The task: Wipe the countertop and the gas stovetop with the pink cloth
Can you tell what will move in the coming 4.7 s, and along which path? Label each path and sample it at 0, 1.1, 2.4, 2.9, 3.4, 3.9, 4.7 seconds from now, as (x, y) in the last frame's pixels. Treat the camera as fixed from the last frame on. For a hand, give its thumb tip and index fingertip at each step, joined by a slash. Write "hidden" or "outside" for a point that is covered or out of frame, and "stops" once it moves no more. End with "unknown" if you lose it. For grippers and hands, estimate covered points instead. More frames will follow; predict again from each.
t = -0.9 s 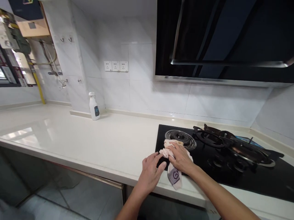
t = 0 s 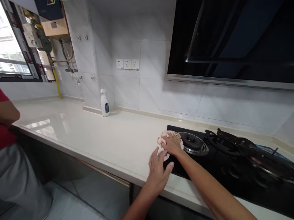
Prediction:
pink cloth: (169, 143) (172, 168) (177, 176) (196, 186) hidden hidden (211, 199)
left hand: (170, 164)/(167, 152) (168, 161)/(169, 157) (168, 163)/(167, 157) (171, 164)/(169, 159) (173, 167)/(172, 161) (174, 166)/(173, 162) (165, 157)/(166, 155)
right hand: (162, 145)/(164, 137) (162, 172)/(160, 157) (169, 179)/(163, 169) (197, 195)/(190, 183) unknown

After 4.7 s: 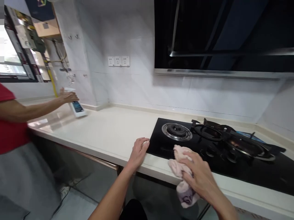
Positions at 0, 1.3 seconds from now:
pink cloth: (184, 174) (147, 136)
left hand: (147, 142)/(149, 141) (141, 139)/(138, 134)
right hand: (186, 172)/(178, 163) (146, 135)/(149, 127)

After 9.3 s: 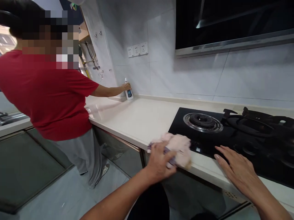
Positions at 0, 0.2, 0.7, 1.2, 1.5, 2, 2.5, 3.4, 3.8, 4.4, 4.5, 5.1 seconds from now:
pink cloth: (173, 150) (141, 135) (177, 149) (220, 172) (189, 157) (186, 153) outside outside outside (231, 158) (218, 153) (221, 127)
left hand: (173, 164)/(175, 152) (142, 146)/(143, 137) (187, 168)/(187, 156) (216, 182)/(214, 155) (172, 138)/(174, 135) (173, 133)/(172, 132) (189, 142)/(187, 138) (186, 144)/(186, 139) stops
right hand: (217, 156)/(215, 149) (219, 155)/(215, 146) (234, 151)/(227, 141) (235, 170)/(237, 155) (172, 160)/(177, 141) (184, 167)/(182, 149) outside outside outside (228, 156)/(230, 153) (212, 148)/(214, 145) (215, 125)/(220, 121)

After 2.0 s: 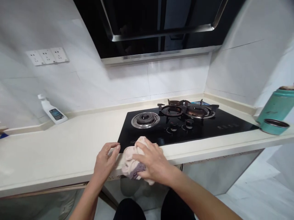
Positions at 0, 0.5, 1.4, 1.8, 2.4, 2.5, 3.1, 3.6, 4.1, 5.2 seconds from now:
pink cloth: (137, 160) (216, 146) (220, 121) (218, 125) (167, 143) (160, 144) (159, 121) (162, 146) (210, 136) (180, 121)
left hand: (119, 147)/(120, 146) (137, 148)/(136, 144) (136, 150)/(136, 145) (136, 150)/(136, 145) stops
right hand: (138, 175)/(132, 158) (223, 154)/(212, 138) (210, 120)/(212, 115) (206, 124)/(209, 118) (165, 143)/(166, 140) (155, 143)/(156, 139) (155, 122)/(158, 117) (162, 143)/(159, 140) (209, 131)/(207, 129) (181, 128)/(178, 123)

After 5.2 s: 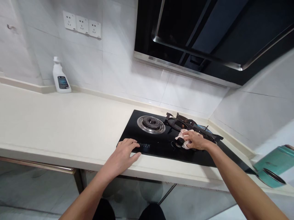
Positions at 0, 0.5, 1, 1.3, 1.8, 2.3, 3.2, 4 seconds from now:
pink cloth: (186, 139) (181, 134) (158, 137) (153, 146) (191, 165) (190, 170) (115, 158) (119, 161)
left hand: (138, 152)/(140, 148) (139, 153)/(141, 148) (139, 153)/(141, 145) (142, 153)/(140, 138) (141, 148)/(141, 142) (141, 147)/(141, 145) (107, 140)/(112, 138) (115, 140)/(115, 145)
right hand: (184, 145)/(183, 139) (180, 139)/(179, 134) (152, 138)/(153, 133) (145, 151)/(145, 146) (191, 169)/(188, 166) (182, 167)/(181, 163) (88, 168)/(94, 147) (93, 170)/(99, 152)

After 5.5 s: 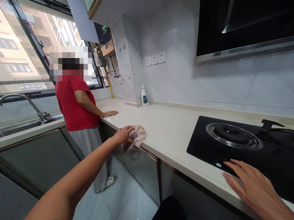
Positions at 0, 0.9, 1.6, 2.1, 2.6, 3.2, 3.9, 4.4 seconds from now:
pink cloth: (135, 137) (199, 173) (197, 172) (145, 140) (191, 166) (232, 187) (213, 177) outside
left hand: (132, 141)/(136, 130) (202, 191)/(202, 161) (202, 184)/(201, 162) (141, 144)/(143, 132) (194, 184)/(194, 158) outside/(241, 172) (188, 146)/(186, 145) unknown
right hand: (224, 177)/(223, 165) (232, 171)/(225, 158) (242, 166)/(229, 160) (233, 170)/(224, 162) (236, 170)/(225, 162) (250, 174)/(242, 166) (192, 179)/(194, 156) outside

